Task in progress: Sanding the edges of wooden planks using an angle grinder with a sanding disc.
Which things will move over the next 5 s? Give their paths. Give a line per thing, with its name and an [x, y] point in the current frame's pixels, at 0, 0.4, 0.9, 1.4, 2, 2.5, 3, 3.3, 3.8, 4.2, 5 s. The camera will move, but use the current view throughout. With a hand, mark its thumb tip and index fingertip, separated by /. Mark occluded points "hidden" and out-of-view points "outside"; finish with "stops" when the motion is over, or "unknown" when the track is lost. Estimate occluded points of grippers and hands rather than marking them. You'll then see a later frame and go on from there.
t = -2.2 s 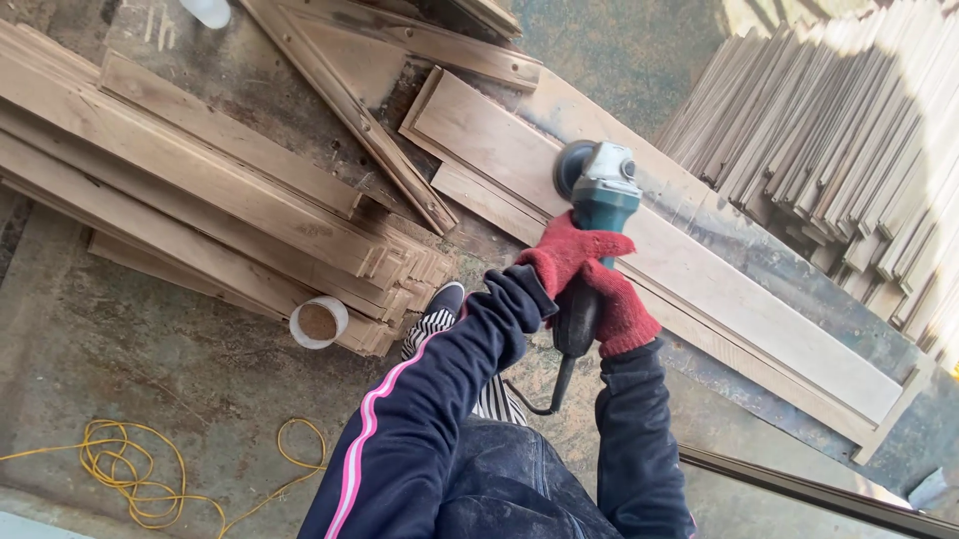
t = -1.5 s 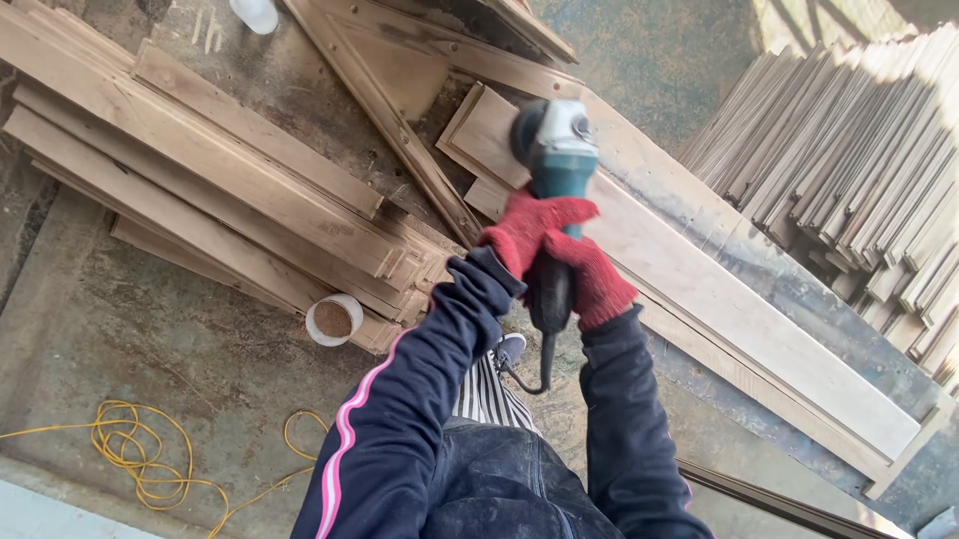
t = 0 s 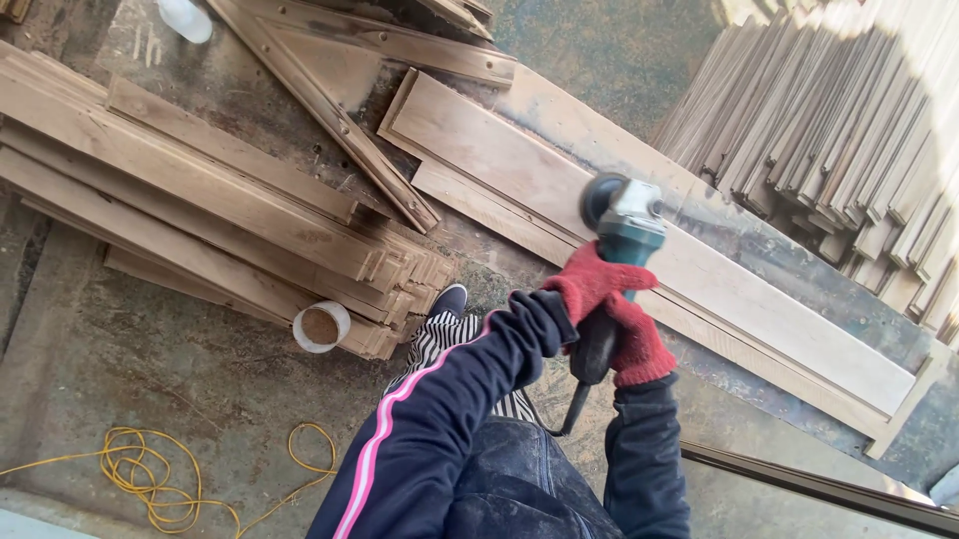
teal angle grinder: [622, 255] [436, 177] [597, 258] [486, 192] [596, 255] [564, 236] [526, 206] [599, 248] [455, 169] [553, 224] [559, 251]
left hand: [647, 282]/[624, 256] [467, 192]/[456, 182] [626, 280]/[603, 255] [519, 202]/[500, 188] [626, 279]/[602, 253] [597, 257]/[577, 238] [565, 222]/[541, 205] [622, 274]/[600, 250] [490, 182]/[471, 171] [575, 241]/[556, 222] [589, 271]/[570, 251]
right hand: [606, 293]/[597, 294] [421, 235]/[428, 229] [585, 301]/[581, 297] [471, 239]/[474, 233] [582, 294]/[577, 293] [547, 277]/[543, 275] [513, 248]/[514, 245] [582, 291]/[579, 291] [439, 215]/[445, 216] [531, 263]/[534, 265] [537, 292]/[539, 290]

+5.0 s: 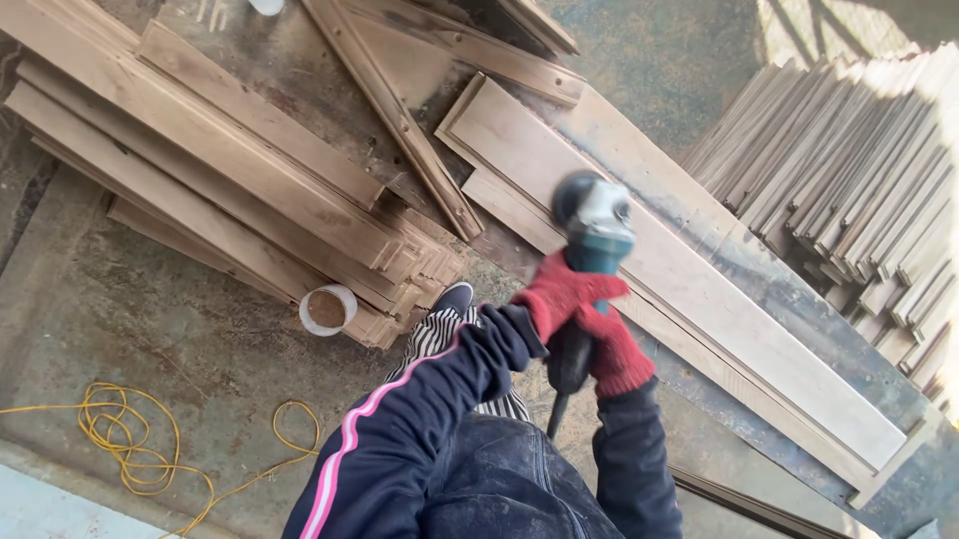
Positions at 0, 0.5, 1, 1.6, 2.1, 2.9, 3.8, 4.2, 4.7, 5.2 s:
teal angle grinder: [590, 260] [554, 230] [592, 246] [529, 177] [605, 235] [626, 255] [606, 290] [680, 340] [624, 300] [656, 322]
left hand: [620, 284]/[599, 261] [588, 251]/[562, 235] [623, 270]/[601, 248] [565, 192]/[540, 176] [639, 259]/[612, 237] [659, 275]/[628, 252] [632, 307]/[608, 285] [701, 358]/[677, 333] [645, 317]/[626, 295] [674, 342]/[651, 317]
right hand: [565, 299]/[564, 296] [539, 275]/[535, 267] [571, 291]/[566, 280] [520, 221]/[514, 218] [586, 266]/[579, 267] [613, 294]/[602, 292] [596, 338]/[587, 332] [659, 373]/[652, 368] [617, 345]/[608, 342] [641, 361]/[633, 355]

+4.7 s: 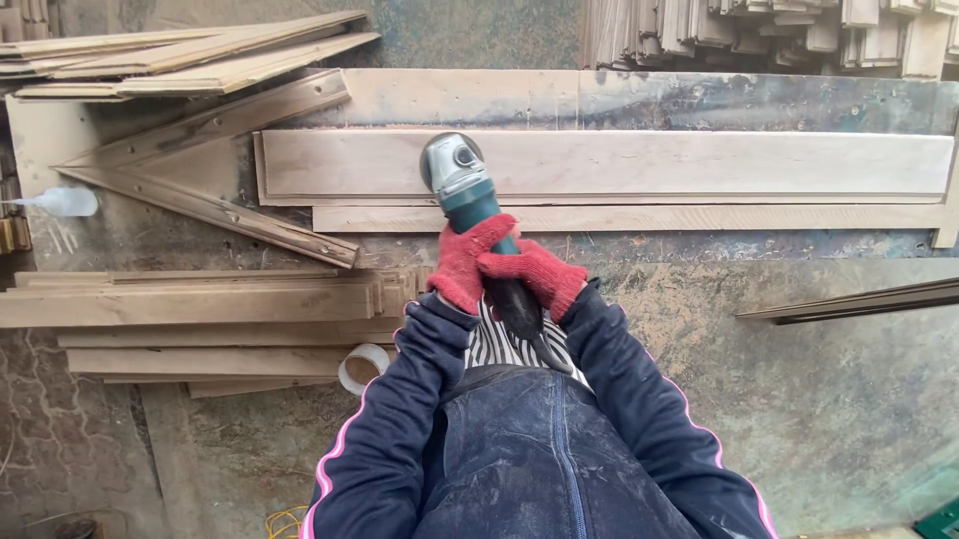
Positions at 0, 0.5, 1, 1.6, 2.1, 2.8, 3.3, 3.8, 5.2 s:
teal angle grinder: [477, 216] [512, 216] [543, 221] [290, 181] [331, 183] [560, 194] [324, 188] [418, 208] [342, 190]
left hand: [508, 216]/[489, 207] [546, 222]/[522, 211] [569, 229]/[545, 214] [336, 176]/[327, 174] [371, 185]/[361, 180] [585, 197]/[562, 184] [361, 180]/[354, 181] [446, 207]/[438, 199] [373, 185]/[368, 179]
right hand: [485, 263]/[490, 263] [503, 266]/[508, 262] [533, 260]/[539, 261] [269, 240]/[296, 234] [314, 239]/[338, 237] [563, 232]/[559, 236] [318, 237]/[341, 239] [400, 248]/[419, 248] [333, 235]/[360, 233]

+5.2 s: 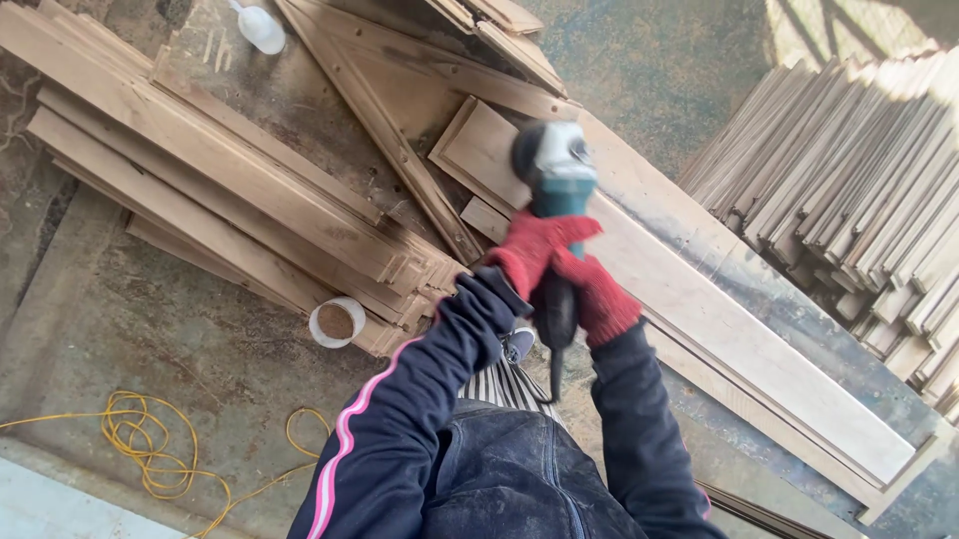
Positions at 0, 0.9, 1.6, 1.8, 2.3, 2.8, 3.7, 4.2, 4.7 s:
teal angle grinder: [559, 210] [620, 276] [551, 230] [653, 320] [656, 328] [483, 186] [659, 340] [497, 206] [650, 320]
left hand: [592, 225]/[571, 209] [645, 295]/[621, 272] [586, 253]/[563, 235] [690, 354]/[658, 318] [684, 358]/[656, 323] [520, 202]/[494, 183] [688, 373]/[660, 337] [531, 226]/[501, 204] [679, 346]/[656, 316]
right hand: [544, 248]/[543, 251] [604, 310]/[602, 308] [538, 276]/[539, 270] [639, 355]/[628, 353] [642, 361]/[631, 356] [476, 229]/[479, 234] [645, 372]/[633, 368] [481, 258]/[478, 255] [627, 351]/[619, 347]

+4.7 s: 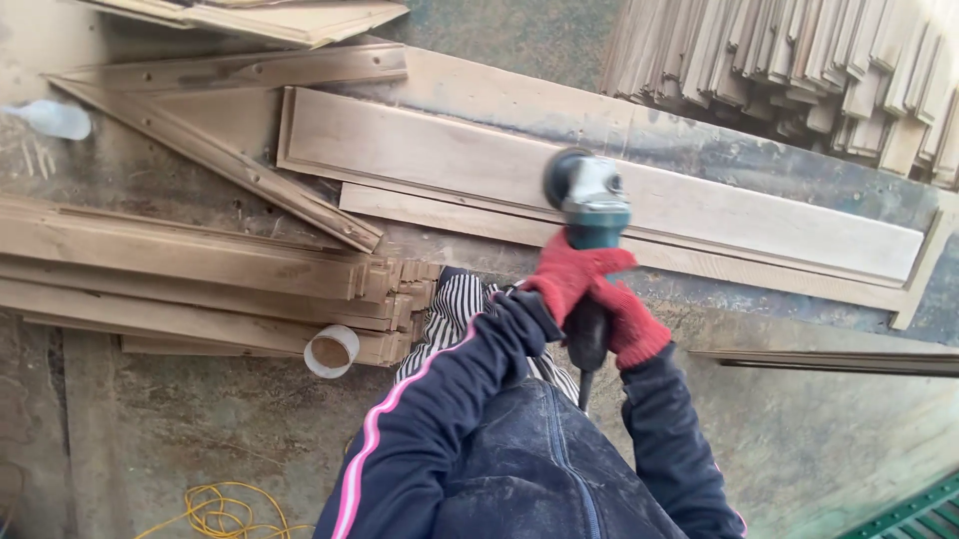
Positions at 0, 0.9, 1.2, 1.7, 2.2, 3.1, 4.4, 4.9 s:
teal angle grinder: [593, 240] [616, 251] [585, 245] [580, 241] [698, 270] [550, 230] [651, 254] [717, 270]
left hand: [624, 254]/[598, 233] [627, 260]/[614, 248] [609, 262]/[596, 240] [598, 249]/[577, 233] [725, 283]/[697, 262] [588, 237]/[561, 223] [663, 263]/[639, 247] [750, 289]/[716, 271]
right hand: [586, 279]/[580, 279] [601, 291]/[595, 292] [587, 289]/[580, 287] [585, 282]/[580, 285] [684, 304]/[675, 304] [561, 277]/[557, 282] [649, 295]/[639, 293] [710, 299]/[689, 296]

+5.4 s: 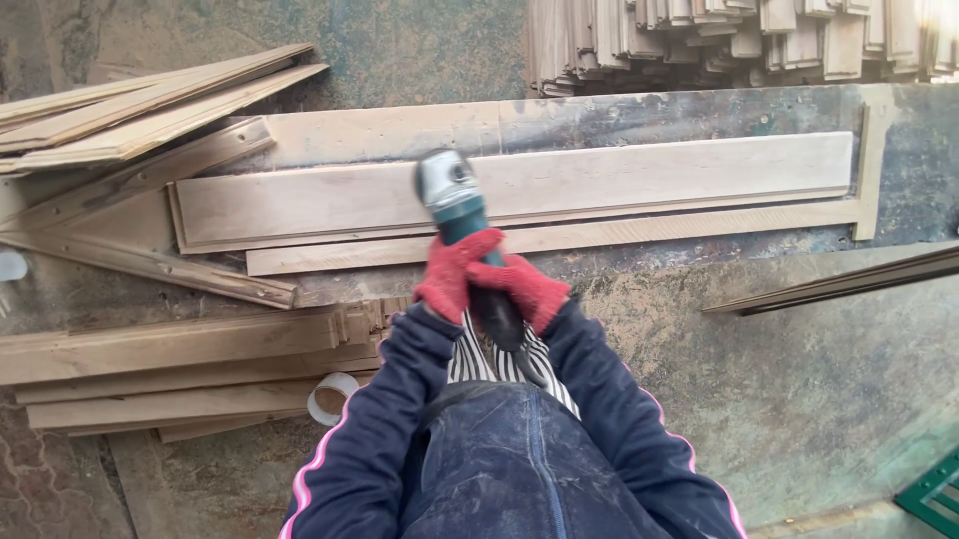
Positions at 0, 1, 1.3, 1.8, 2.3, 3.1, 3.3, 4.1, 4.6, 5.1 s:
teal angle grinder: [466, 229] [583, 209] [408, 224] [503, 224] [386, 218] [250, 214] [420, 224] [513, 227] [440, 244] [387, 248]
left hand: [494, 232]/[479, 224] [614, 220]/[588, 206] [436, 223]/[419, 213] [528, 229]/[512, 216] [402, 225]/[393, 212] [272, 212]/[278, 206] [427, 238]/[421, 220] [538, 234]/[519, 218] [467, 248]/[449, 232] [418, 244]/[401, 233]
right hand: [469, 268]/[473, 273] [581, 243]/[570, 245] [402, 264]/[411, 266] [499, 261]/[494, 260] [401, 253]/[404, 253] [251, 258]/[280, 261] [447, 258]/[447, 258] [507, 261]/[503, 263] [431, 278]/[435, 281] [382, 286]/[395, 290]

